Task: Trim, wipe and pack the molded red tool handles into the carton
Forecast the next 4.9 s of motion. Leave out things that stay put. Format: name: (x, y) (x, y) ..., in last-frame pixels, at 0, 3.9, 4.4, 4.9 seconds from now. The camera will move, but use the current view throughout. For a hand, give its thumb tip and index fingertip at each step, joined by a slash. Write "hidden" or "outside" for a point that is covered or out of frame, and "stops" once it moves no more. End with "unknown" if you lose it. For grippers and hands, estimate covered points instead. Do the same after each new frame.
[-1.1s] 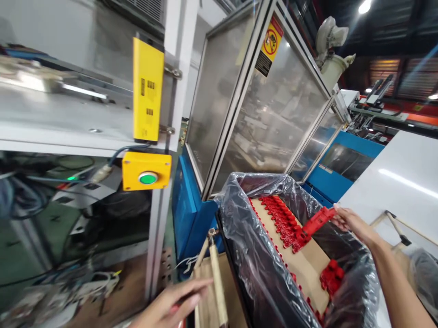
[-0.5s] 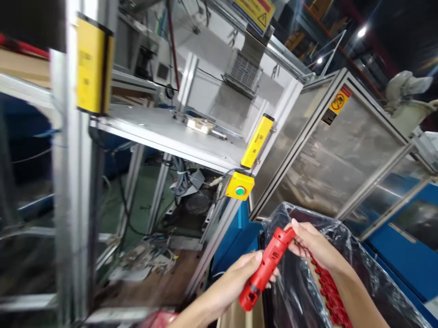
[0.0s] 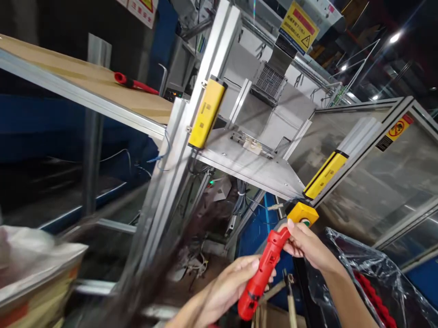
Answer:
plain red molded handle: (264, 272) (235, 137) hidden hidden
red handle with black grip: (136, 85) (72, 29) hidden hidden
left hand: (264, 263)/(275, 268) (69, 57)/(86, 58) outside unknown

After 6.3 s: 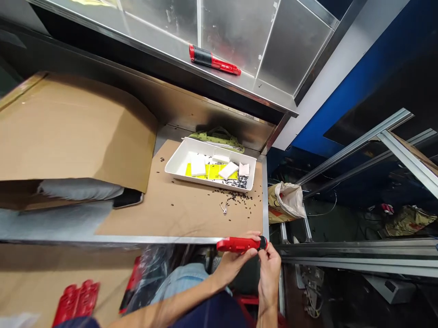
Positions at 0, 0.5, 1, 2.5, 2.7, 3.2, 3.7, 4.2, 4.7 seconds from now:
red handle with black grip: (241, 244) (213, 206) (214, 204) (196, 158) (203, 170) (202, 165) (213, 175) (219, 181) (221, 184)
small metal clippers: (224, 209) hidden hidden (230, 205) (234, 208) (233, 207) (243, 202) (227, 207) (224, 211)
left hand: (256, 248)/(255, 235) (221, 200)/(226, 199) (222, 198)/(225, 201) (201, 157)/(208, 164) (205, 164)/(208, 167) (203, 160)/(211, 166) (205, 170)/(222, 177) (211, 178)/(223, 181) (211, 181)/(226, 182)
right hand: (257, 245)/(254, 245) (242, 220)/(240, 227) (221, 212)/(224, 208) (230, 207)/(230, 201) (229, 206)/(227, 209) (228, 205)/(228, 203) (241, 207)/(256, 197) (223, 213)/(233, 210) (221, 218)/(229, 213)

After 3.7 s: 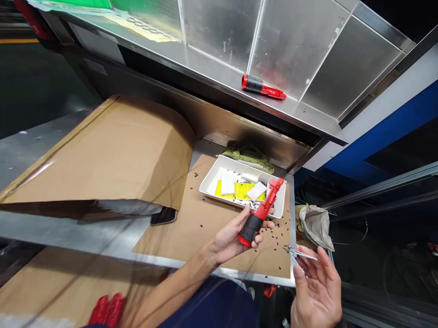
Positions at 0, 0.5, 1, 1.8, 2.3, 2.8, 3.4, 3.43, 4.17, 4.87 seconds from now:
red handle with black grip: (261, 212) (274, 228) (276, 232) (278, 236) (280, 236) (281, 236) stops
small metal clippers: (298, 255) (285, 264) (281, 267) (300, 276) (283, 271) (304, 281) (285, 270) stops
left hand: (255, 206)/(271, 216) (268, 225)/(276, 225) (268, 229)/(279, 227) (272, 230)/(281, 241) (274, 230)/(280, 234) (274, 231)/(278, 237) (276, 229)/(281, 237) (276, 230)/(281, 237) (278, 229)/(281, 237) (280, 229)/(285, 234)
right hand: (299, 265)/(317, 254) (282, 275)/(297, 276) (278, 279)/(291, 279) (298, 288)/(315, 299) (280, 282)/(293, 285) (303, 291)/(316, 301) (283, 280)/(293, 288) (284, 281)/(294, 289) stops

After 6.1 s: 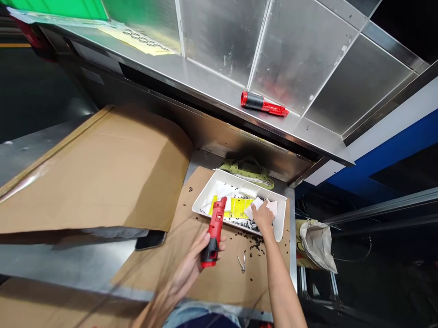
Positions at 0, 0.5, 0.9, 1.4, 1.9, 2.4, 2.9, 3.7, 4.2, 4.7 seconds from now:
red handle with black grip: (214, 232) (233, 233) (251, 251) (257, 263) (260, 263) (263, 261) (264, 260) (271, 262) (270, 261) (268, 270)
white wiping sponge: (254, 209) (261, 210) (259, 274) (289, 288) (297, 291) (303, 286) (301, 274) (323, 280) (323, 269) (331, 258)
left hand: (215, 233)/(217, 227) (231, 231)/(232, 242) (248, 244)/(250, 265) (255, 255)/(249, 282) (254, 253)/(262, 278) (253, 243)/(260, 294) (251, 246)/(270, 253) (262, 258)/(268, 276) (271, 272)/(269, 270) (270, 271)/(271, 273)
right hand: (254, 207)/(261, 206) (272, 222)/(269, 205) (272, 254)/(265, 237) (282, 266)/(273, 250) (281, 266)/(271, 254) (282, 265)/(270, 255) (285, 259)/(275, 246) (298, 263)/(286, 252) (298, 257)/(287, 244) (313, 247)/(305, 237)

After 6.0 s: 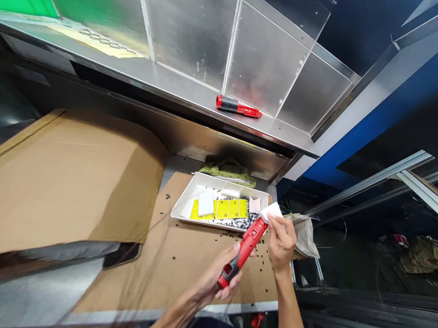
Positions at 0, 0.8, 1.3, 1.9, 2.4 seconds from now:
white wiping sponge: (272, 213) (273, 223) (260, 243) (267, 232) (245, 249)
left hand: (242, 244)/(254, 256) (239, 246)/(250, 269) (240, 242)/(246, 264) (238, 245)/(242, 267) (242, 244)/(236, 260)
right hand: (272, 233)/(264, 225) (273, 237)/(265, 225) (272, 247)/(261, 240) (271, 248)/(260, 241) (260, 250)/(249, 241)

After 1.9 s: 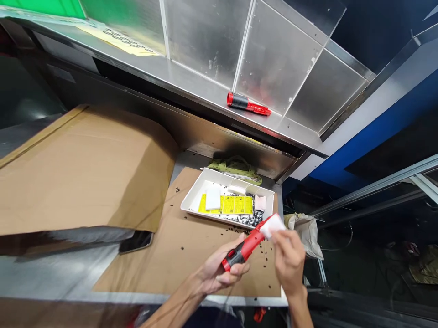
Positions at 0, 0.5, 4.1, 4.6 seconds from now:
red handle with black grip: (248, 244) (248, 239) hidden outside
white wiping sponge: (272, 227) (250, 242) hidden hidden
orange air blow gun: (259, 315) (259, 315) outside outside
right hand: (275, 243)/(265, 235) (265, 244)/(254, 235) outside outside

